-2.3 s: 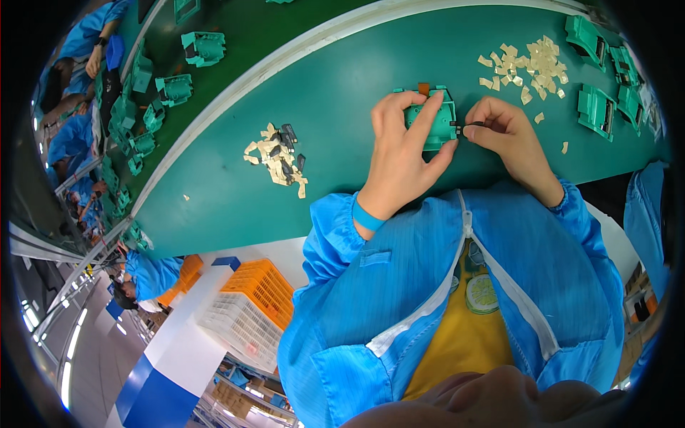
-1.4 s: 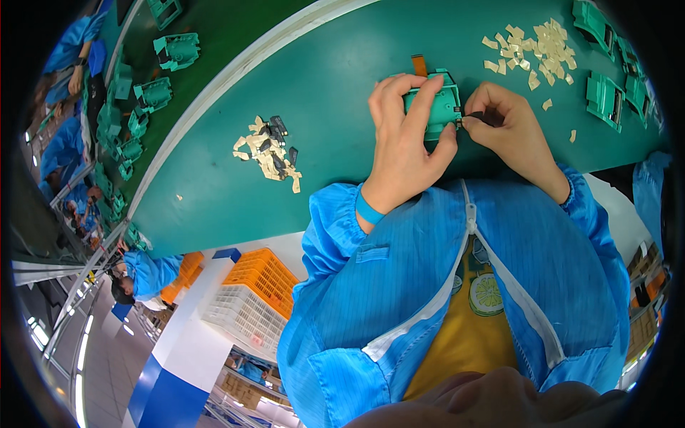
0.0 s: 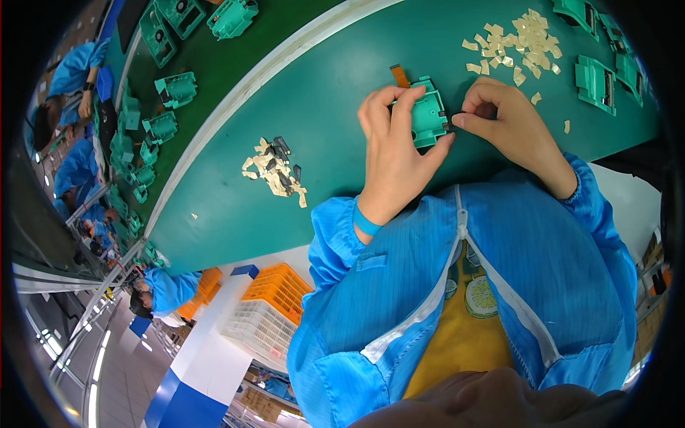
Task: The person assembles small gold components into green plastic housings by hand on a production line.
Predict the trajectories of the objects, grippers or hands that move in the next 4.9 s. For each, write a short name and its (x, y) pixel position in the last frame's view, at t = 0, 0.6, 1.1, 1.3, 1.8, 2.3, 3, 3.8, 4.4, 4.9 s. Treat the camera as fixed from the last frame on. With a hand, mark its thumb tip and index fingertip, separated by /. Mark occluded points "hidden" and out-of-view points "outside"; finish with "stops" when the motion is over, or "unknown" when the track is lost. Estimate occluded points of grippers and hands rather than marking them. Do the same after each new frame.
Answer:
green plastic housing: (424, 112) (427, 130) (430, 139) (428, 136) (436, 133) (426, 166) (388, 125) outside stops
small black flex strip: (451, 124) (446, 139) (438, 145) (437, 145) (439, 140) (441, 131) hidden hidden hidden hidden
small black flex strip: hidden hidden hidden hidden hidden hidden hidden hidden (315, 152) (408, 126)
left hand: (440, 136)/(422, 89) (429, 152)/(416, 102) (426, 151)/(414, 108) (424, 154)/(414, 108) (426, 151)/(412, 105) (430, 143)/(413, 91) (422, 125)/(384, 82) (281, 180)/(276, 179) (317, 158)/(310, 158) (398, 132)/(391, 127)
right hand: (459, 119)/(472, 118) (454, 140)/(461, 141) (448, 144)/(457, 144) (447, 146)/(456, 145) (447, 137)/(462, 122) (447, 120)/(462, 99) (419, 96)/(424, 64) (479, 44)/(474, 36) (440, 120)/(439, 118) (421, 129)/(417, 135)

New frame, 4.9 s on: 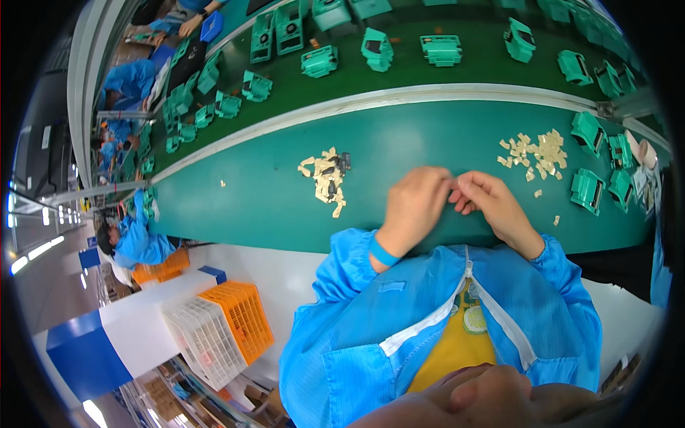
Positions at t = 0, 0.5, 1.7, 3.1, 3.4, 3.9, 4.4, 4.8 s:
small black flex strip: (453, 180) (515, 179) (508, 171) (528, 167) (526, 171) (522, 175) stops
left hand: (445, 181)/(443, 175) (511, 184)/(511, 177) (502, 177)/(502, 170) (524, 171)/(524, 167) (522, 178)/(521, 172) (517, 181)/(517, 175) stops
right hand: (461, 185)/(455, 191) (515, 187)/(514, 186) (511, 180)/(506, 174) (534, 175)/(535, 166) (531, 180)/(534, 174) stops

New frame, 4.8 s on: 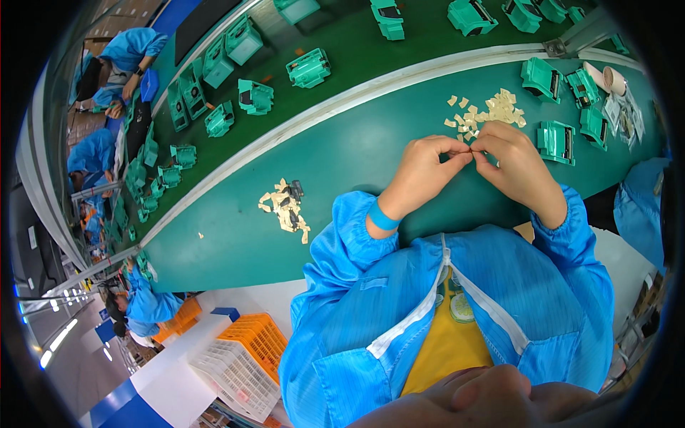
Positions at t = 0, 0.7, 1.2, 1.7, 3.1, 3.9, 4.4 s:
green plastic housing: (471, 15) (471, 15) (471, 15) (471, 15) (426, 180) (426, 152) (422, 146)
small black flex strip: (471, 150) (473, 149) (471, 146) (468, 125) (391, 134) (462, 163) (462, 167)
left hand: (468, 158)/(466, 152) (471, 157)/(470, 151) (470, 155)/(468, 146) (455, 132)/(457, 127) (377, 166)/(374, 162) (440, 189)/(433, 151) (443, 181)/(438, 145)
right hand: (481, 158)/(482, 151) (484, 157)/(483, 150) (497, 124)/(501, 121) (486, 110)/(492, 119) (452, 187)/(401, 136) (467, 165)/(469, 166) (460, 172)/(468, 169)

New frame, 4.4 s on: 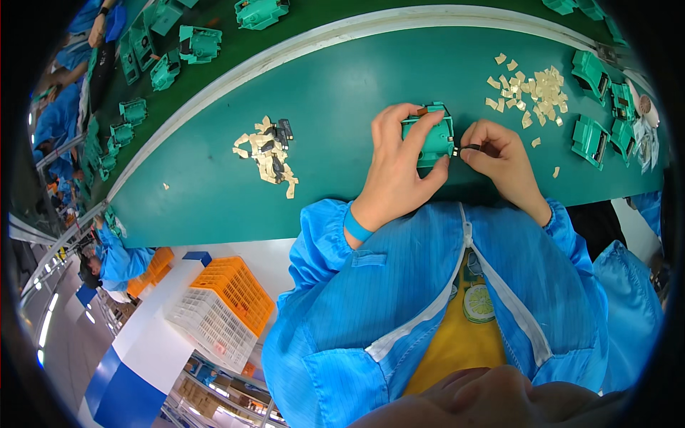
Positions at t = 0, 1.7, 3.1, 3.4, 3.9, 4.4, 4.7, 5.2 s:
left hand: (439, 160)/(442, 115) (435, 153)/(439, 113) (444, 156)/(441, 107) (455, 164)/(449, 108) (444, 158)/(442, 110) (442, 155)/(440, 107) (441, 152)/(439, 107) (441, 147)/(436, 104)
right hand: (463, 153)/(473, 153) (461, 151)/(469, 150) (465, 142)/(470, 144) (471, 147)/(473, 151) (467, 151)/(473, 152) (468, 150)/(471, 149) (465, 147)/(469, 149) (466, 136)/(476, 127)

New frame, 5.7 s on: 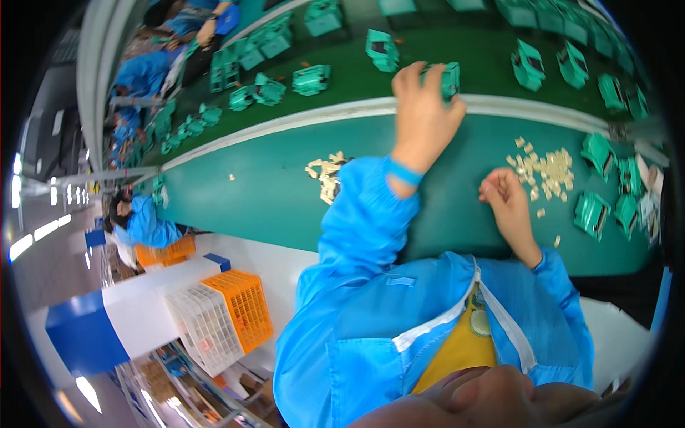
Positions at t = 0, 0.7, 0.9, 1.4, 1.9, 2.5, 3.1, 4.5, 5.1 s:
green plastic housing: (444, 80) (308, 79) stops
small black flex strip: hidden hidden hidden hidden (416, 193) (429, 185) (413, 207) (491, 201) (519, 194)
small black flex strip: hidden hidden hidden (371, 149) (332, 168) stops
left hand: (455, 101)/(444, 71) (390, 191)/(388, 185) (352, 171)/(346, 168) (373, 154)/(367, 152) (410, 199)/(408, 192) (422, 190)/(422, 182) (405, 203)/(407, 193) (481, 209)/(484, 203) (502, 176)/(501, 168)
right hand: (487, 185)/(489, 182) (486, 182)/(488, 179) (487, 181)/(489, 180) (486, 182)/(488, 181) (422, 186)/(423, 192) (432, 191)/(432, 193) (419, 211)/(417, 213) (493, 211)/(491, 207) (530, 204)/(523, 194)

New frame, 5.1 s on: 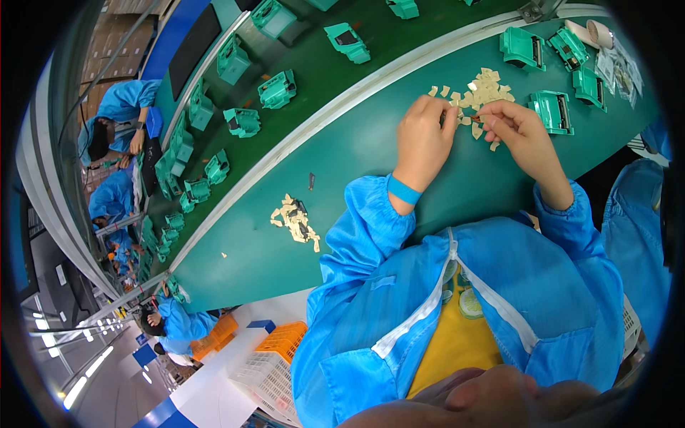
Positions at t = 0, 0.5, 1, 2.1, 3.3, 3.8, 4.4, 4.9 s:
green plastic housing: (399, 23) (399, 23) (399, 23) (399, 23) (425, 46) (403, 155) (412, 150) (413, 162)
small black flex strip: (475, 118) (471, 121) (455, 125) hidden hidden (402, 79) (442, 150) (447, 163)
left hand: (452, 111)/(448, 105) (463, 131)/(461, 124) (452, 135)/(449, 128) (419, 132)/(413, 129) (378, 183)/(376, 180) (397, 181)/(385, 157) (416, 179)/(409, 134) (435, 181)/(418, 143)
right hand: (489, 121)/(479, 116) (480, 124)/(480, 114) (465, 131)/(462, 125) (457, 100)/(466, 106) (427, 42)/(403, 14) (422, 118)/(411, 88) (448, 147)/(455, 146) (448, 166)/(454, 163)

